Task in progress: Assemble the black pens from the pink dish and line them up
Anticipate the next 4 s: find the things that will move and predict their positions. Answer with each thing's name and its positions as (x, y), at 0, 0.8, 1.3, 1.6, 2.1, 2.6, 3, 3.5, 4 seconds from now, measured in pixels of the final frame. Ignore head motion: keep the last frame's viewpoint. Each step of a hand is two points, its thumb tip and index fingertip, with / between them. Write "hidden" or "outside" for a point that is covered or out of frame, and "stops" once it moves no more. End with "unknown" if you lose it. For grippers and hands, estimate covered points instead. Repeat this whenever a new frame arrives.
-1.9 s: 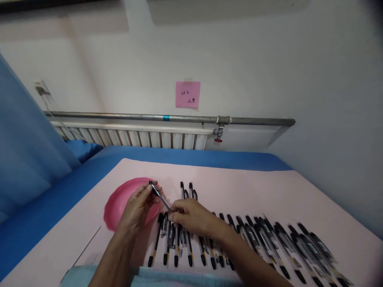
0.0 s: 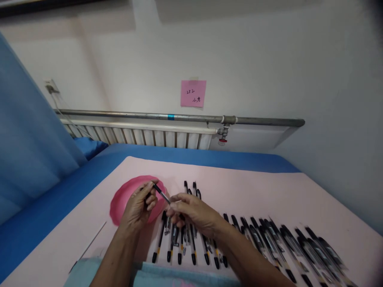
black pen with clear barrel: (166, 198) (167, 198) (166, 200) (171, 196) (200, 180) (203, 190) (201, 193) stops
thin black ink refill: hidden hidden hidden hidden (142, 188) (157, 195) (170, 201) (182, 198) (205, 189)
left hand: (154, 182)/(157, 180) (153, 184)/(151, 188) (153, 183)/(152, 185) (144, 181)/(141, 184) (135, 182)/(134, 183) unknown
right hand: (171, 205)/(171, 206) (175, 202)/(176, 207) (171, 204)/(170, 213) (177, 204)/(179, 205) (205, 185)/(204, 188) (205, 193)/(205, 193) (205, 189)/(204, 192) (190, 203)/(188, 205) (207, 193)/(205, 192)

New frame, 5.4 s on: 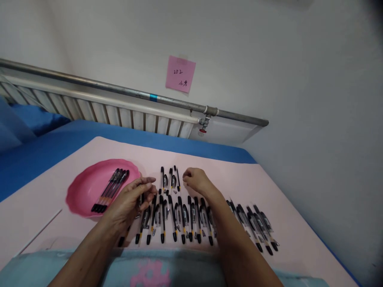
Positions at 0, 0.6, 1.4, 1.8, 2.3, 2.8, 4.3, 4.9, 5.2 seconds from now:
black pen with clear barrel: (107, 189) (107, 189) (107, 189) (111, 184) (102, 171) (140, 180) (135, 180) (134, 181) (130, 177)
black and clear pen cap: (141, 199) (144, 196) (184, 173) (184, 176) stops
black and clear pen cap: hidden hidden hidden hidden (108, 160) (135, 166) hidden hidden hidden
left hand: (153, 184)/(154, 179) (151, 181)/(153, 177) (108, 169)/(108, 167) (111, 180)/(110, 186) (113, 171)/(111, 171) (137, 169)/(139, 166) (126, 165)/(130, 162) stops
right hand: (183, 179)/(180, 179) (184, 176)/(179, 177) (185, 173)/(183, 172) (185, 177)/(182, 177) (184, 171)/(181, 170) (147, 194)/(146, 199) (144, 191)/(149, 192) (146, 182)/(142, 190) (145, 185)/(148, 187)

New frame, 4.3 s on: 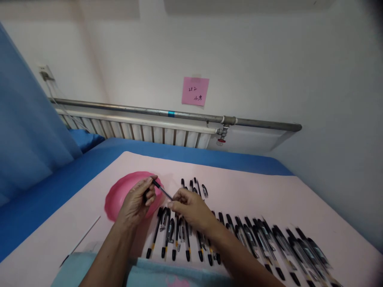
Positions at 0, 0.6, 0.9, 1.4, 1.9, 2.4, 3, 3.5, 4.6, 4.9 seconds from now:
black pen with clear barrel: (167, 195) (167, 195) (165, 192) (168, 192) (186, 190) (213, 189) (210, 190) stops
thin black ink refill: hidden hidden hidden hidden (142, 181) (159, 189) (170, 195) (186, 192) hidden hidden
black and clear pen cap: hidden hidden hidden (137, 194) (125, 191) (141, 195) (150, 201) (163, 210) (169, 215) (170, 217)
left hand: (152, 179)/(156, 176) (152, 178)/(155, 176) (150, 178)/(154, 175) (143, 180)/(143, 176) (130, 177)/(129, 177) (145, 182)/(144, 182) (158, 185)/(157, 186) (173, 193)/(173, 189) (177, 205)/(177, 195) (178, 203)/(179, 194)
right hand: (169, 204)/(174, 206) (171, 196)/(167, 203) (170, 199)/(173, 201) (177, 196)/(177, 201) (192, 192)/(190, 196) (213, 191)/(211, 192) (209, 189)/(205, 191) (194, 196)/(191, 199) (178, 205)/(170, 202) (205, 191)/(201, 191)

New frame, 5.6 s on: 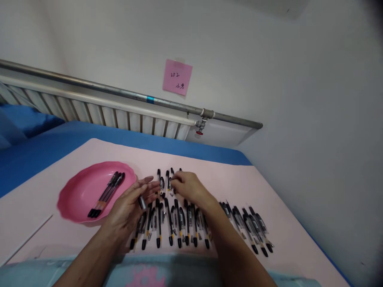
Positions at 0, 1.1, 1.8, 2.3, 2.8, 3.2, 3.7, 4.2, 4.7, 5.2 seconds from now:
black pen with clear barrel: (104, 194) (104, 194) (104, 178) (140, 181) (138, 191) (137, 197) (135, 191) (133, 190) (134, 191) (132, 188)
black and clear pen cap: (142, 203) (183, 179) stops
black and clear pen cap: hidden hidden (115, 169) (137, 161) (83, 166) hidden hidden hidden hidden hidden
left hand: (149, 185)/(151, 178) (109, 172)/(108, 170) (112, 178)/(111, 181) (135, 174)/(141, 171) (95, 168)/(92, 164) (125, 173)/(132, 172) (119, 170)/(124, 168) (114, 170)/(120, 166) (115, 169)/(121, 166) (107, 167)/(111, 165)
right hand: (173, 183)/(170, 186) (187, 174)/(187, 177) (175, 170)/(174, 174) (138, 197)/(138, 204) (143, 207)/(149, 211) (141, 206)/(136, 216) (138, 200)/(144, 201) (139, 190)/(137, 196) (139, 189)/(138, 199) (138, 195)/(142, 198)

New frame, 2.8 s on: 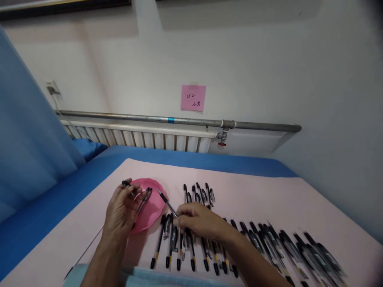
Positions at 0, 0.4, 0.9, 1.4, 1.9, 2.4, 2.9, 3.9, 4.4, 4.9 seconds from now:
black pen with clear barrel: (171, 208) (171, 213) (169, 208) (167, 206) (168, 207) (167, 204) (170, 201) (217, 197) stops
thin black ink refill: hidden hidden hidden hidden hidden hidden hidden (184, 214) (190, 213) (224, 192)
black and clear pen cap: (127, 185) hidden hidden hidden hidden hidden (137, 204) (163, 213) (170, 219) (177, 225)
left hand: (136, 186)/(133, 183) (159, 191)/(163, 189) (154, 188)/(157, 186) (150, 187)/(154, 184) (151, 187)/(155, 184) (144, 186)/(147, 183) (145, 189)/(145, 185) (172, 197)/(169, 198) (183, 203)/(183, 205) (185, 211)/(189, 207)
right hand: (177, 224)/(182, 229) (175, 223)/(172, 233) (171, 217)/(177, 218) (171, 206)/(170, 212) (172, 206)/(171, 216) (171, 211)/(174, 215) (175, 206)/(177, 212) (219, 196)/(217, 197) (197, 224)/(192, 225) (227, 197)/(222, 198)

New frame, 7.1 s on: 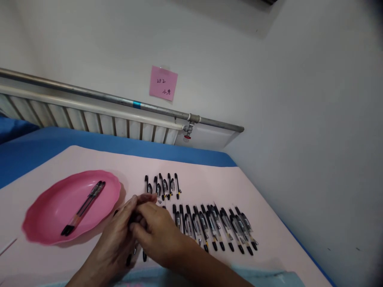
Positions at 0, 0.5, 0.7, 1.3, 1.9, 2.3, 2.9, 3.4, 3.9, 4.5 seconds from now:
black pen with clear barrel: (82, 208) (82, 208) (82, 208) (82, 208) (78, 201) (125, 195) (116, 214) (123, 215) stops
black and clear pen cap: (165, 192) (181, 180) (181, 181) (177, 183) stops
left hand: (140, 196)/(150, 194) (110, 183)/(118, 182) (104, 181)/(112, 180) (75, 186)/(75, 186) (87, 198)/(83, 203) (127, 193)/(128, 190) (94, 181)/(97, 177) (110, 188)/(119, 186) (112, 186)/(114, 186) (110, 185)/(112, 185)
right hand: (134, 224)/(128, 219) (185, 181)/(182, 181) (183, 181)/(182, 182) (184, 180)/(180, 183) (185, 178)/(181, 180) (141, 206)/(136, 208) (137, 228)/(135, 232) (138, 225)/(135, 233) (130, 231)/(135, 226) (132, 214)/(128, 221)

